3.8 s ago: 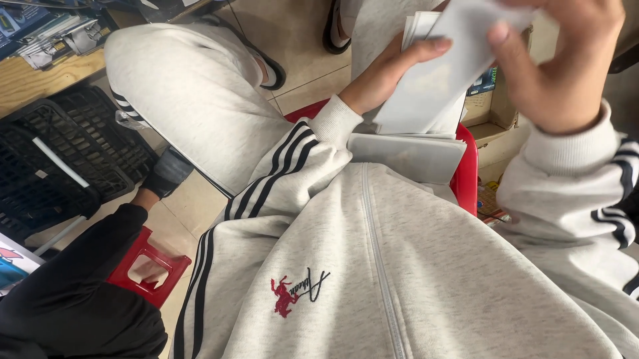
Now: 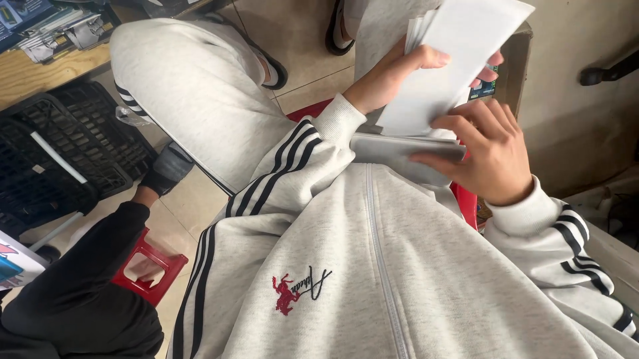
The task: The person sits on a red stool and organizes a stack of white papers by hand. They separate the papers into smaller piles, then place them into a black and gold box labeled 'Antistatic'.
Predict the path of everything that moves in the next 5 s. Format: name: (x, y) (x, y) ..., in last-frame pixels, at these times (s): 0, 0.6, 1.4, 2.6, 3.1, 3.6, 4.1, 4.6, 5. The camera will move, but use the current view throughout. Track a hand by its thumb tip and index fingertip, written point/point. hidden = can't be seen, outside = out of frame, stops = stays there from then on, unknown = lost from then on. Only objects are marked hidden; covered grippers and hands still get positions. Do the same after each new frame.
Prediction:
stack of white paper sleeves: (444, 70) (422, 81) (436, 78) (424, 84) (411, 85) (408, 83) (401, 86) (396, 98) (424, 95)
small pile of white paper sleeves: (404, 158) (404, 158) (404, 158) (406, 157) (432, 164) (550, 99) (470, 92) (463, 107) (436, 99)
single white paper sleeve: hidden (491, 87) (450, 72) hidden hidden hidden hidden hidden hidden
left hand: (448, 63)/(493, 48) (440, 40)/(458, 16) (433, 36)/(447, 30) (426, 48)/(430, 52) (388, 41)/(402, 43) (395, 35)/(414, 33) (410, 58)/(429, 43) (394, 61)/(417, 45) (416, 67)/(445, 65)
right hand: (414, 157)/(444, 124) (517, 107)/(533, 118) (454, 133)/(497, 112) (417, 155)/(445, 142) (468, 161)/(467, 156) (590, 128)/(600, 102) (502, 94)/(520, 111) (502, 108)/(520, 124) (457, 109)/(479, 133)

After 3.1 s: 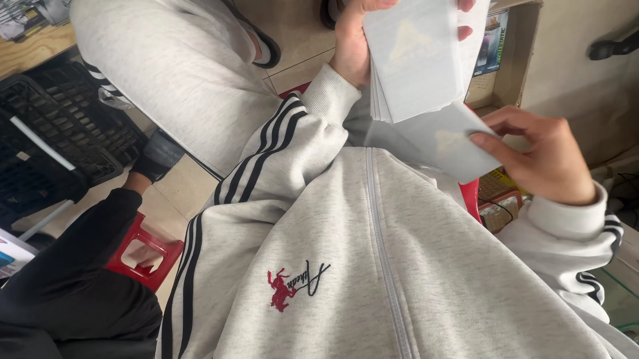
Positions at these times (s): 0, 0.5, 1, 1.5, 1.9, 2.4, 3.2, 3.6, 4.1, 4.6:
stack of white paper sleeves: (414, 55) (411, 52) (403, 56) (397, 71) (429, 64) (422, 120) (386, 92) (335, 53) (347, 52) (275, 31)
small pile of white paper sleeves: (436, 143) (570, 66) (482, 58) (474, 74) (443, 68) hidden hidden hidden hidden hidden
black and gold Antistatic box: hidden hidden hidden hidden hidden hidden (410, 66) (543, 51) outside outside
left hand: (388, 3)/(404, 6) outside (413, 23)/(435, 4) (395, 27)/(421, 8) (420, 31)/(453, 30) (443, 136)/(453, 78) (386, 97)/(367, 51) (319, 39)/outside (307, 61)/outside (240, 5)/outside
right hand: (475, 138)/(474, 133) (613, 98)/(624, 69) (517, 60)/(537, 80) (517, 76)/(536, 94) (466, 79)/(489, 106) (580, 27)/(591, 29) (409, 82)/(426, 76) (547, 45)/(557, 42) outside (468, 13)/outside

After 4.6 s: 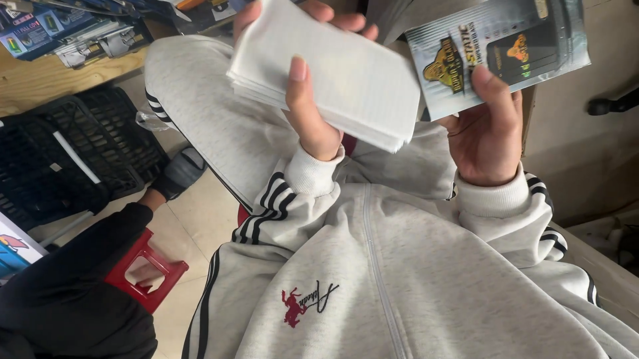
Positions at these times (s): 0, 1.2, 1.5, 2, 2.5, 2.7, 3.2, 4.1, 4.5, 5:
stack of white paper sleeves: (324, 78) (387, 54) (412, 43) (312, 27) (324, 24) (306, 10) (444, 85) hidden hidden hidden
black and gold Antistatic box: (497, 52) (485, 48) (507, 49) (427, 59) (418, 71) (391, 73) (453, 103) (446, 112) (443, 115) (436, 116)
left hand: (302, 58)/(269, 10) (394, 67)/(354, 3) (422, 77)/(395, 3) (332, 31)/outside (334, 24)/(331, 2) (314, 26)/outside (440, 123)/(447, 86) (430, 102)/(448, 74) (426, 104)/(446, 81) (415, 103)/(418, 80)
right hand: (479, 72)/(480, 40) (466, 78)/(449, 56) (465, 81)/(458, 56) (510, 107)/(518, 57) (450, 140)/(501, 78) (423, 152)/(478, 103) (426, 126)/(467, 87) (469, 90)/(471, 85) (460, 96)/(471, 92) (483, 94)/(475, 87)

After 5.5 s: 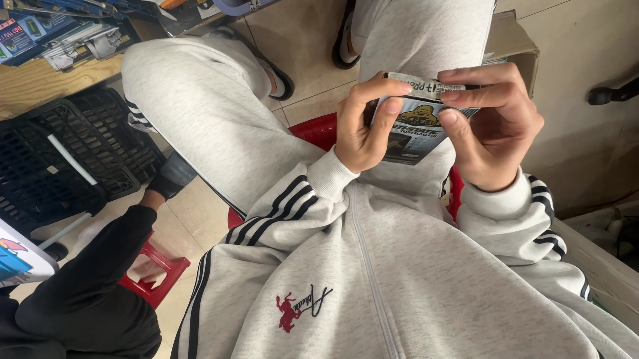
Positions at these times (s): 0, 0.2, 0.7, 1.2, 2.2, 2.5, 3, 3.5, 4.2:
black and gold Antistatic box: (417, 118) (419, 118) (419, 118) (423, 120) (414, 118) (411, 112) (462, 29) (340, 52) (227, 37)
left hand: (393, 102)/(398, 89) (391, 102)/(397, 80) (398, 100)/(396, 75) (405, 98)/(411, 84) (399, 103)/(394, 75) (399, 96)/(395, 80) (361, 85)/(345, 32) (300, 58)/outside (71, 111)/(95, 69)
right hand: (445, 108)/(453, 101) (446, 109)/(473, 80) (463, 94)/(464, 90) (468, 103)/(473, 101) (434, 109)/(438, 92) (428, 102)/(443, 86) (556, 27)/(566, 55) (385, 67)/(390, 30) (276, 69)/outside

